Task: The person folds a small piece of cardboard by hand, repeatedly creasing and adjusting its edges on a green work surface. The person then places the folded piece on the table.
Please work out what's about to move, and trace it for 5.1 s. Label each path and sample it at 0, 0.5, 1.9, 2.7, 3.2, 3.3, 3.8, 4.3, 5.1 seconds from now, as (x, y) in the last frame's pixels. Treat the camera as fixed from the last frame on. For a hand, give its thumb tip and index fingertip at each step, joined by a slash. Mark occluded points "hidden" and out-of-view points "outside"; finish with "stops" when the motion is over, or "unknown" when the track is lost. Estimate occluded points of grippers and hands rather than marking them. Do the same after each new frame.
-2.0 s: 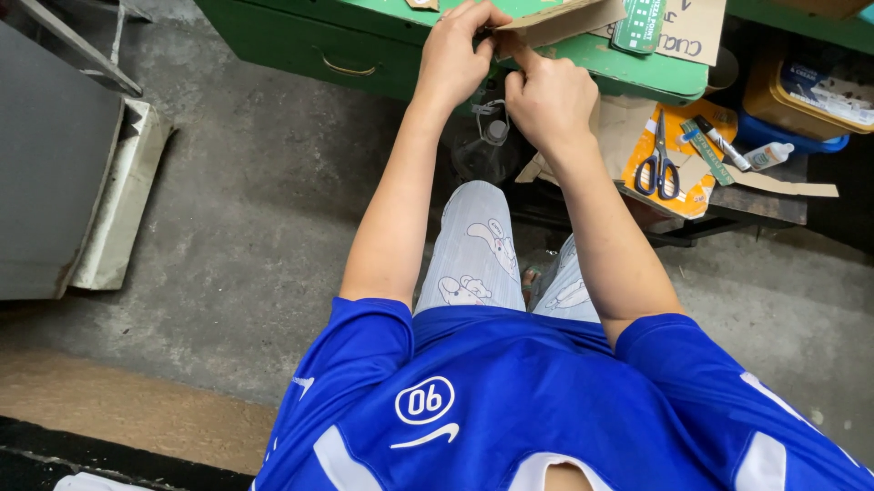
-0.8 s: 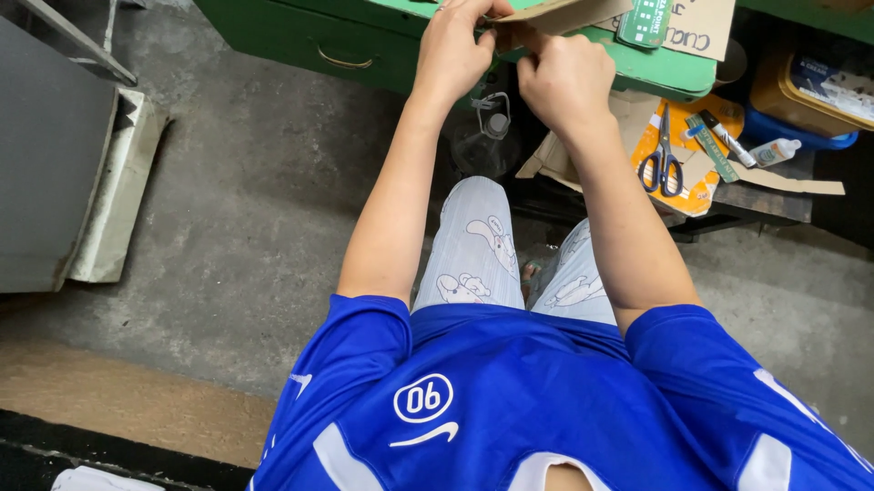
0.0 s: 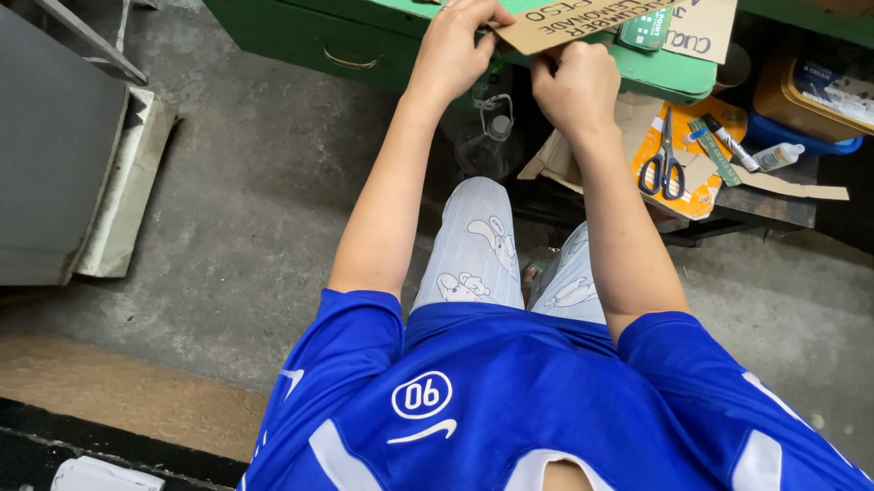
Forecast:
brown cardboard sign with black lettering and folded base: (574, 19) (575, 10) (552, 19) (549, 11) (550, 11) (548, 9) (545, 14) (559, 15) (565, 12)
left hand: (496, 32)/(508, 27) (495, 32)/(506, 25) (489, 34)/(503, 21) (474, 35)/(505, 21) (496, 51)/(505, 25) (498, 52)/(504, 27) (499, 44)/(503, 31) (488, 47)/(499, 26) (491, 50)/(502, 25)
right hand: (544, 64)/(551, 79) (560, 75)/(539, 55) (514, 47)/(519, 36) (521, 45)/(513, 26) (522, 40)/(513, 26) (522, 40)/(513, 25) (521, 42)/(517, 27) (523, 41)/(530, 47) (525, 48)/(524, 43)

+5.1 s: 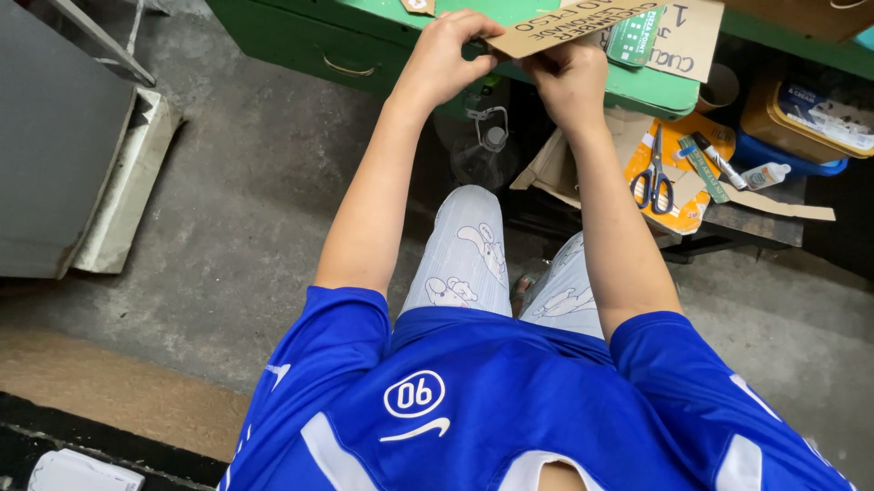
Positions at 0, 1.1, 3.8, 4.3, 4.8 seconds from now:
brown cardboard sign with black lettering and folded base: (563, 25) (566, 28) (526, 31) stops
right hand: (524, 58)/(523, 53) (575, 45)/(559, 79) (536, 53)/(516, 39) (545, 66)/(524, 42) (550, 67)/(532, 39)

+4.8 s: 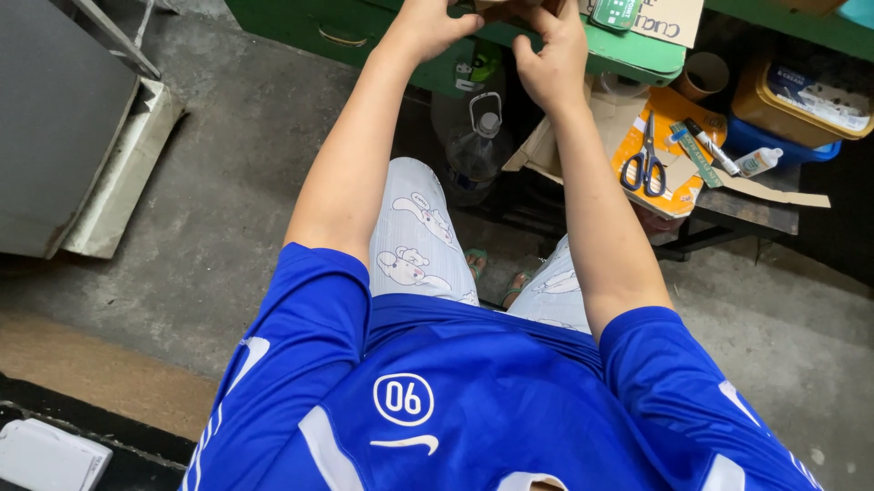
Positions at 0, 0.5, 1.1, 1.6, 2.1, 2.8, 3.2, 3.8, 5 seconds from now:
brown cardboard sign with black lettering and folded base: (503, 5) (501, 2) (498, 3) (498, 5) (505, 11) (494, 5) (489, 3) (485, 3) (483, 10)
right hand: (525, 37)/(507, 8) (516, 43)/(503, 6) (503, 47)/(486, 7) (512, 44)/(490, 5) (535, 38)/(531, 20) (497, 21)/(513, 3) (492, 20)/outside (490, 27)/(502, 12) (493, 29)/(496, 13)

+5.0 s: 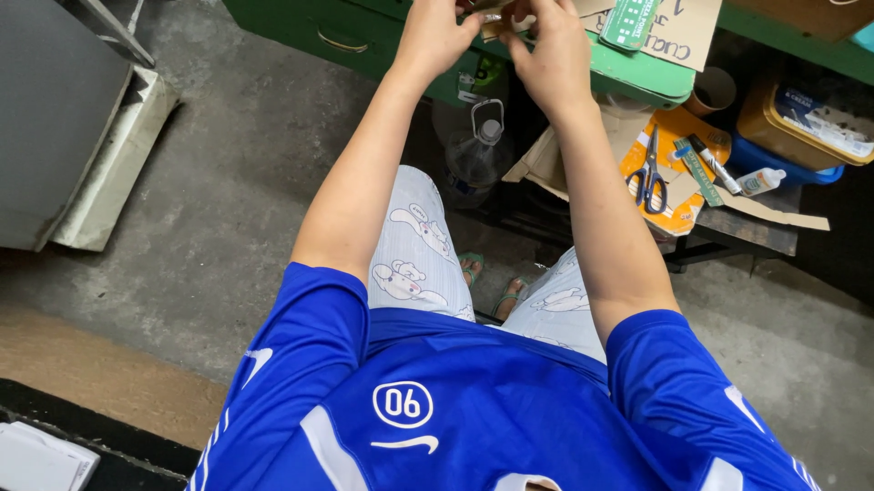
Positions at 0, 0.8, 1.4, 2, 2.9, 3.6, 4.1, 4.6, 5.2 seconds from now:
brown cardboard sign with black lettering and folded base: (497, 12) (496, 12) (495, 18) (495, 12) (521, 3) (511, 6) (512, 1) outside outside
left hand: (482, 15)/outside (482, 14)/outside (483, 17)/outside (481, 13)/outside (475, 13)/(483, 2) (464, 2)/outside (481, 13)/(478, 15) (489, 7)/(490, 16) (500, 23)/(502, 19)
right hand: (507, 34)/(511, 18) (516, 28)/(521, 10) (517, 25)/(515, 20) (517, 32)/(521, 16) (516, 31)/(526, 32) (518, 28)/(532, 26) (537, 20)/outside (556, 10)/outside (538, 34)/(539, 7)

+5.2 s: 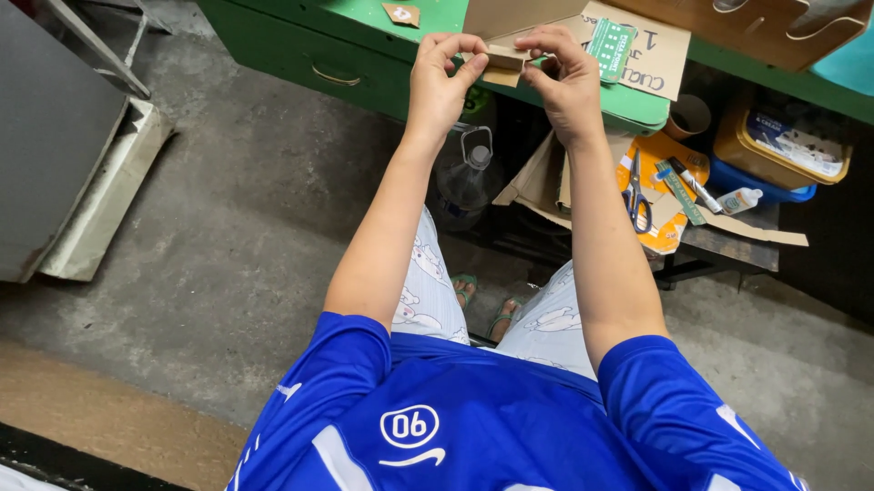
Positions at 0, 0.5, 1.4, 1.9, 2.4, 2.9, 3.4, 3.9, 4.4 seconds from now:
brown cardboard sign with black lettering and folded base: (519, 22) (517, 25) (485, 30) (481, 32) (480, 32) (479, 34) (480, 37) stops
left hand: (484, 58)/(486, 55) (461, 47)/(469, 38) (455, 54)/(461, 31) (458, 56)/(461, 31) (457, 55)/(462, 30) (458, 54)/(456, 40) (460, 53)/(456, 40) (461, 55)/(456, 39) (455, 48)/(462, 36)
right hand: (519, 68)/(519, 45) (524, 55)/(532, 52) (500, 35)/(477, 43) (498, 48)/(472, 39) (496, 49)/(482, 41) (504, 47)/(486, 36) (493, 48)/(465, 38) (495, 49)/(476, 36) (488, 49)/(473, 42)

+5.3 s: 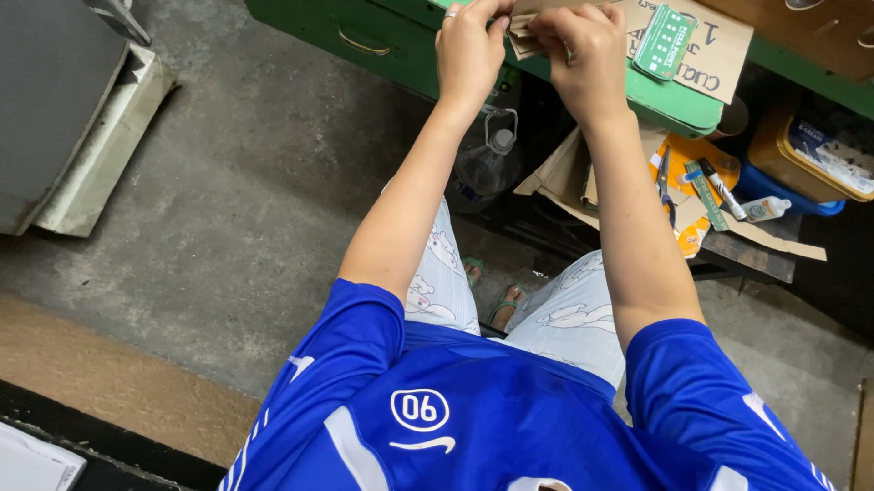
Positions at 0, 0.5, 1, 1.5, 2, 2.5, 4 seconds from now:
brown cardboard sign with black lettering and folded base: (538, 14) (563, 9) (569, 11) (569, 10) (581, 14) (581, 17) (591, 23)
left hand: (502, 18)/(509, 15) (500, 18)/(512, 14) (518, 26)/(515, 16) (516, 25)/(518, 12) (512, 30)/(522, 18) (509, 26)/(527, 21) (504, 20)/(522, 22)
right hand: (548, 26)/(535, 30) (567, 65)/(535, 33) (566, 69)/(532, 32) (568, 67)/(532, 34) (563, 74)/(537, 28) (565, 82)/(553, 31) (557, 87)/(556, 48)

